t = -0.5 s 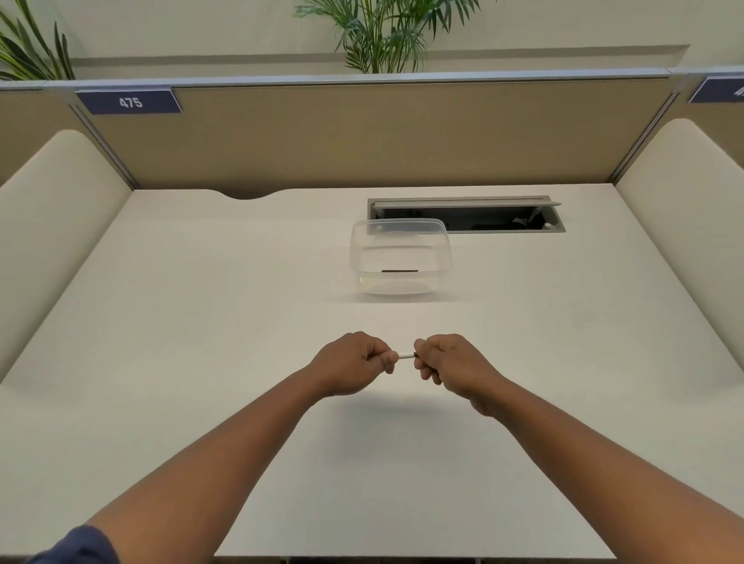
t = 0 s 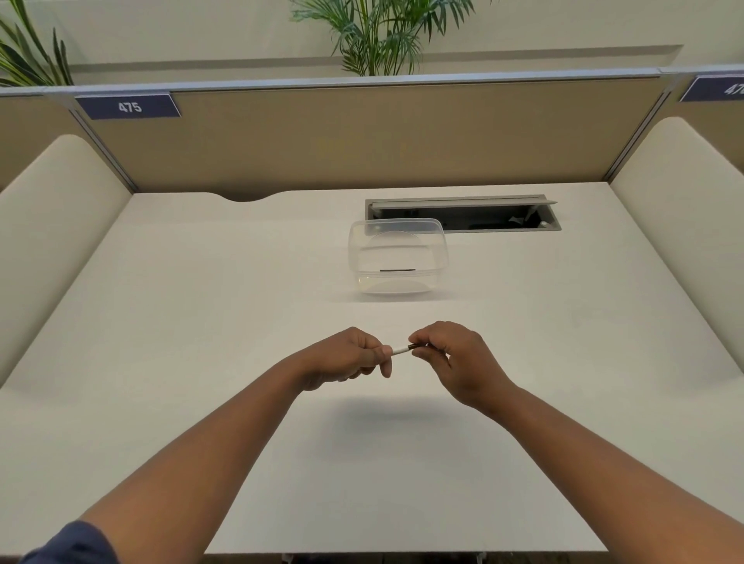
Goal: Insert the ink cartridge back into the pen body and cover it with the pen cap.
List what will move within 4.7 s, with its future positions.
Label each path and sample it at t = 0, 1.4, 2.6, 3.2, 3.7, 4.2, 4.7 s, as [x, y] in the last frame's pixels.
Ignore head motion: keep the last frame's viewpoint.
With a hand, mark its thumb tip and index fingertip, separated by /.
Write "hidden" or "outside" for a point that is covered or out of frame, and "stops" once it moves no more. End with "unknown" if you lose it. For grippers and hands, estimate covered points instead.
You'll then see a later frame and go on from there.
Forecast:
right hand: [418, 349]/[414, 343] [424, 348]/[420, 349] [425, 353]/[425, 362] [422, 347]/[416, 347] [430, 360]/[428, 367] [428, 347]/[423, 350] [425, 352]/[423, 365]

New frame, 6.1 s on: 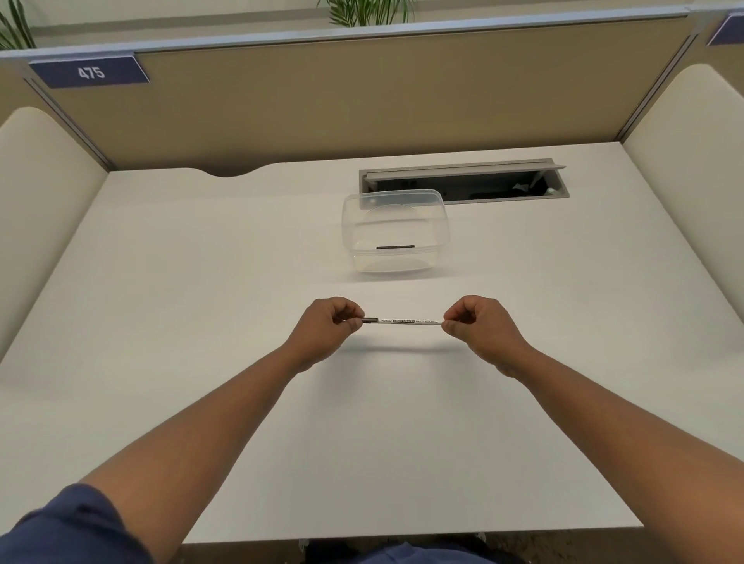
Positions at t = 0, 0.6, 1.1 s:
left hand: [356, 322]/[361, 319] [359, 339]/[365, 334] [360, 342]/[364, 333]
right hand: [447, 325]/[449, 323] [445, 334]/[437, 335] [445, 336]/[437, 332]

